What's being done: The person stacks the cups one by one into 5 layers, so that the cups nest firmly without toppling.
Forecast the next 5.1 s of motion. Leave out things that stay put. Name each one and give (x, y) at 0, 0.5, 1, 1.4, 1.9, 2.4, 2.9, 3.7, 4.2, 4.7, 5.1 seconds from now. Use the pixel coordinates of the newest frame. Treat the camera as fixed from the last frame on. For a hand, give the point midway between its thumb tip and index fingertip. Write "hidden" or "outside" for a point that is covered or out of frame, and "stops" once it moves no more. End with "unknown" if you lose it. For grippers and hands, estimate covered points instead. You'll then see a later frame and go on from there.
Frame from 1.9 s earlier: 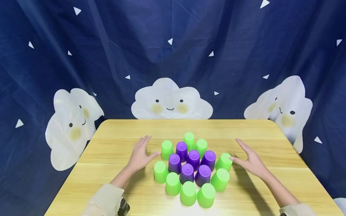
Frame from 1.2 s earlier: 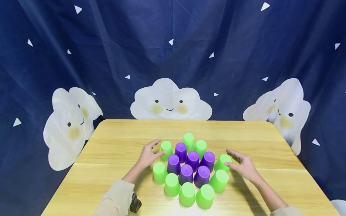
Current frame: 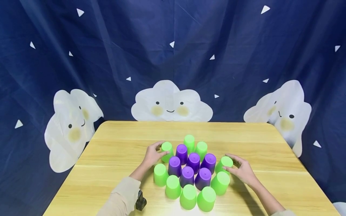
green plastic cup: (167, 151) (167, 145) (167, 140) (166, 137) stops
green plastic cup: (224, 164) (225, 164) (225, 165) (225, 164) (225, 164) (226, 165) (229, 159) (226, 142) (215, 135) (201, 130) (190, 127)
left hand: (166, 147) (165, 141) (165, 135) (165, 132) (164, 132) (161, 130) (158, 130) (155, 139) (157, 157) (161, 167) (161, 171)
right hand: (224, 161) (225, 162) (225, 162) (226, 162) (226, 162) (227, 162) (231, 155) (228, 137) (215, 130) (202, 125) (190, 122)

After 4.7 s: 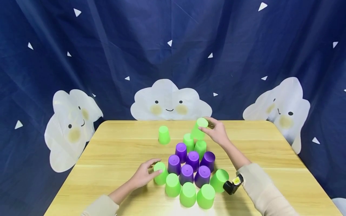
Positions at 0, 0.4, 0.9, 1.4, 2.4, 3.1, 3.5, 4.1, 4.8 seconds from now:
green plastic cup: (200, 128) (189, 125) (181, 126) (178, 133) stops
right hand: (200, 123) (189, 120) (181, 122) (178, 129) (176, 131) (179, 130) (184, 134) (188, 139) (189, 134)

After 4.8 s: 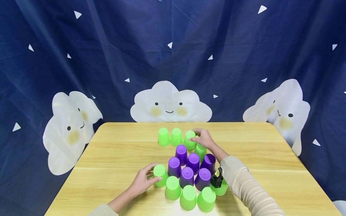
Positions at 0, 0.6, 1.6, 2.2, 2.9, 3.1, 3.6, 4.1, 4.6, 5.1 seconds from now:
green plastic cup: (161, 175) (161, 175) (161, 175) (159, 175) (156, 162) (157, 158) (161, 146) (170, 137) (183, 131) (193, 129)
left hand: (160, 172) (160, 173) (160, 173) (158, 171) (155, 158) (155, 154) (160, 142) (169, 132) (183, 125) (193, 124)
right hand: (190, 136) (190, 134) (195, 131) (201, 139) (202, 147) (202, 148) (201, 148) (201, 148) (201, 147) (204, 146)

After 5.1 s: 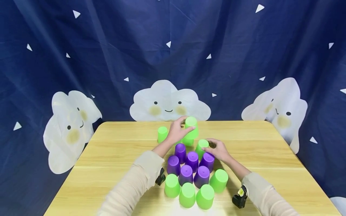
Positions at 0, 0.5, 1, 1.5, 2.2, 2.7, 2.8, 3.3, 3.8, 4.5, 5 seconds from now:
green plastic cup: (191, 128) (198, 130) (201, 133) (202, 136) (202, 137) (201, 135) stops
green plastic cup: (202, 148) (208, 147) (209, 147) (209, 147) (209, 147) (210, 147) (210, 146) (211, 142) (214, 138) (213, 136) (213, 135)
left hand: (192, 122) (198, 127) (201, 129) (201, 134) (200, 135) (202, 131) (202, 131) (194, 136) (183, 144) (168, 159) (164, 167)
right hand: (203, 145) (210, 143) (211, 145) (211, 144) (211, 145) (211, 144) (211, 144) (214, 137) (217, 133) (215, 131) (215, 131)

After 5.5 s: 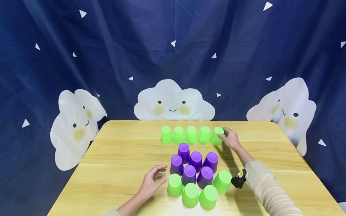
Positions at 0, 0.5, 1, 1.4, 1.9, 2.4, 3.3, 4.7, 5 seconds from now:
green plastic cup: (175, 185) (175, 185) (175, 185) (176, 185) (176, 185) (176, 185) (170, 177) (161, 145) (164, 138)
left hand: (167, 173) (169, 177) (172, 179) (174, 181) (176, 182) (176, 182) (170, 173) (160, 141) (163, 133)
right hand: (220, 131) (226, 130) (227, 136) (225, 144) (225, 157) (224, 168) (224, 177) stops

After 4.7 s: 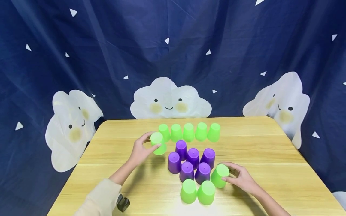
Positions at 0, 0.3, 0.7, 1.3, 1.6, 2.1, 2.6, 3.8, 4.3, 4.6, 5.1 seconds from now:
green plastic cup: (158, 143) (160, 136) (164, 129) (167, 122) stops
green plastic cup: (220, 176) (220, 175) (221, 173) (223, 167) (226, 160) (224, 147) (217, 136) (210, 119) stops
left hand: (157, 139) (159, 131) (163, 123) (165, 117) (166, 115) (167, 115) (166, 115) (162, 120) (160, 123) (157, 128) (157, 135)
right hand: (221, 172) (222, 171) (223, 169) (224, 163) (228, 156) (227, 142) (218, 130) (211, 113) (212, 113) (215, 114) (218, 124)

